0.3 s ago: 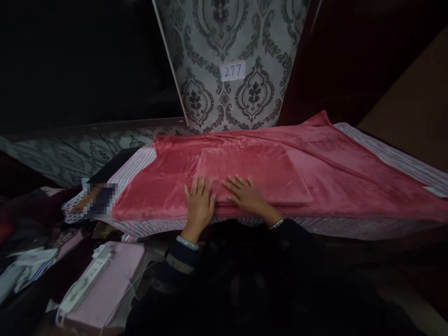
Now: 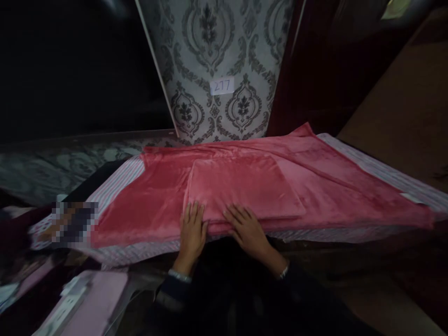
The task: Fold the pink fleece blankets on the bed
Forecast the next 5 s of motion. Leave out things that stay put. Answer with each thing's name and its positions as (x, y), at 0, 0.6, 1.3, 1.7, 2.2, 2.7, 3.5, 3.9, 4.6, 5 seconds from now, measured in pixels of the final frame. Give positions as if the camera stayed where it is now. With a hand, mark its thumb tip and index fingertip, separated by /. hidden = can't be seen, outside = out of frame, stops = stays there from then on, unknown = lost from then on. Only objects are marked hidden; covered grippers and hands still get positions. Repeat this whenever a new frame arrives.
folded pink fleece blanket: (239, 189) (240, 185) (241, 180) (265, 158) (244, 188) (240, 190) stops
left hand: (205, 220)/(204, 205) (194, 217)/(197, 201) (185, 196)/(188, 186) (173, 120)/(168, 116) (214, 152)/(211, 149) (226, 169)/(221, 162) (204, 165)/(200, 163) (233, 171)/(234, 162) (225, 181)/(223, 170) (205, 191)/(206, 181)
right hand: (229, 229)/(221, 213) (291, 211)/(297, 194) (301, 195)/(292, 188) (351, 113)/(351, 104) (270, 151)/(267, 147) (249, 169)/(249, 163) (267, 164)/(268, 161) (240, 170)/(237, 162) (253, 182)/(251, 171) (282, 190)/(280, 182)

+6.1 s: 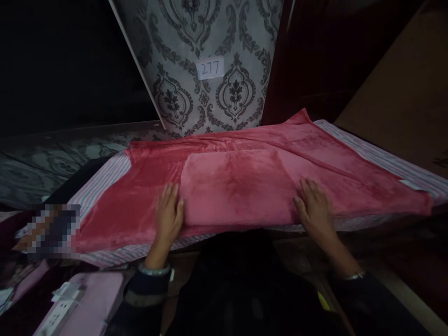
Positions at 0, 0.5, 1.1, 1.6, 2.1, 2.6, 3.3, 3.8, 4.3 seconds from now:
folded pink fleece blanket: (236, 187) (236, 187) (233, 186) (232, 187) (235, 178) (239, 166) (237, 181) stops
left hand: (183, 200)/(182, 185) (212, 170)/(205, 161) (195, 167)/(185, 162) (193, 164)/(190, 168) (187, 144)/(185, 145) (187, 177)/(180, 170) (223, 176)/(217, 161) (220, 180)/(215, 167) (216, 146)/(214, 142)
right hand: (290, 199)/(294, 180) (248, 167)/(248, 157) (269, 162)/(278, 157) (269, 160)/(272, 163) (276, 136)/(278, 138) (301, 167)/(295, 162) (250, 175)/(251, 161) (251, 180)/(251, 168) (253, 142)/(254, 133)

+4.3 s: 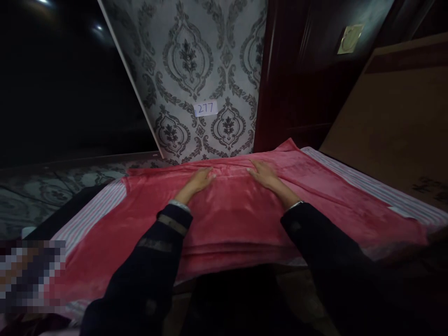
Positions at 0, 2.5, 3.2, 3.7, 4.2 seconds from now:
folded pink fleece blanket: (234, 207) (235, 210) (249, 212) (250, 228) (246, 231)
left hand: (212, 175)/(211, 171) (196, 197)/(195, 198) unknown
right hand: (247, 171)/(248, 162) (278, 198)/(277, 195) (318, 201)/(314, 200) (297, 239)/(295, 234) (289, 235)/(295, 230)

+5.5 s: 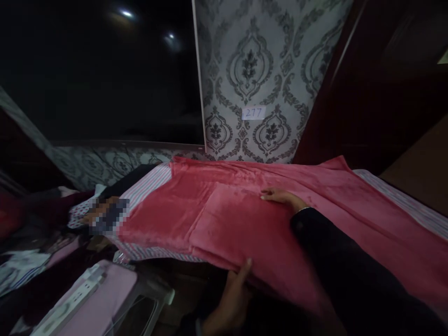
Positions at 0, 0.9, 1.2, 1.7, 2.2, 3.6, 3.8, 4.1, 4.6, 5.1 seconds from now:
folded pink fleece blanket: (252, 233) (260, 210) stops
left hand: (247, 258)/(245, 248) (227, 195)/(223, 197) (238, 182)/(233, 174) (247, 194)/(239, 184) (257, 178)/(255, 170) (267, 210)/(263, 197) (267, 216)/(264, 204) (246, 220)/(241, 205) (225, 219)/(222, 206) (223, 203)/(217, 197)
right hand: (259, 200)/(258, 193) (296, 199)/(293, 204) (284, 184)/(286, 174) (261, 194)/(263, 185) (268, 175)/(264, 170) (267, 207)/(262, 196) (268, 214)/(263, 203) (268, 213)/(263, 201) (268, 214)/(265, 203) (293, 222)/(295, 211)

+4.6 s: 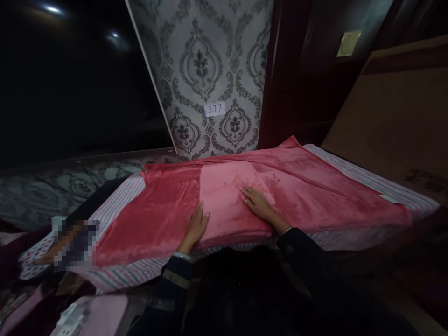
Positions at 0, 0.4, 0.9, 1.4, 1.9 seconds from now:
folded pink fleece blanket: (232, 198) (233, 198) (232, 197) (230, 195) (257, 200)
left hand: (207, 214)/(202, 203) (202, 199)/(197, 195) (203, 199)/(202, 197) (201, 209)/(201, 198) unknown
right hand: (244, 199)/(240, 190) (265, 200)/(265, 190) (282, 218)/(280, 219) (252, 220)/(249, 220) (301, 189)/(294, 190)

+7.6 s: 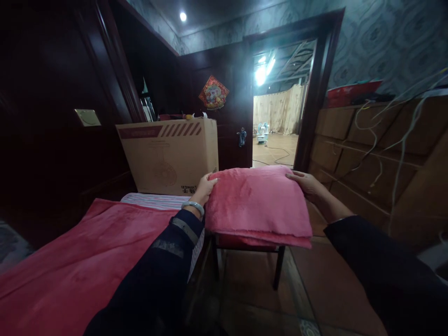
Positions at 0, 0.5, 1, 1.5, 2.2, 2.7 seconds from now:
left hand: (219, 179)/(217, 172) (246, 180)/(244, 170) (245, 179)/(245, 171) (235, 179)/(238, 175) (235, 179)/(238, 174) (226, 187)/(225, 175)
right hand: (283, 175)/(282, 173) (253, 177)/(252, 168) (254, 177)/(253, 168) (245, 177)/(247, 174) (270, 175)/(271, 171) (278, 177)/(280, 170)

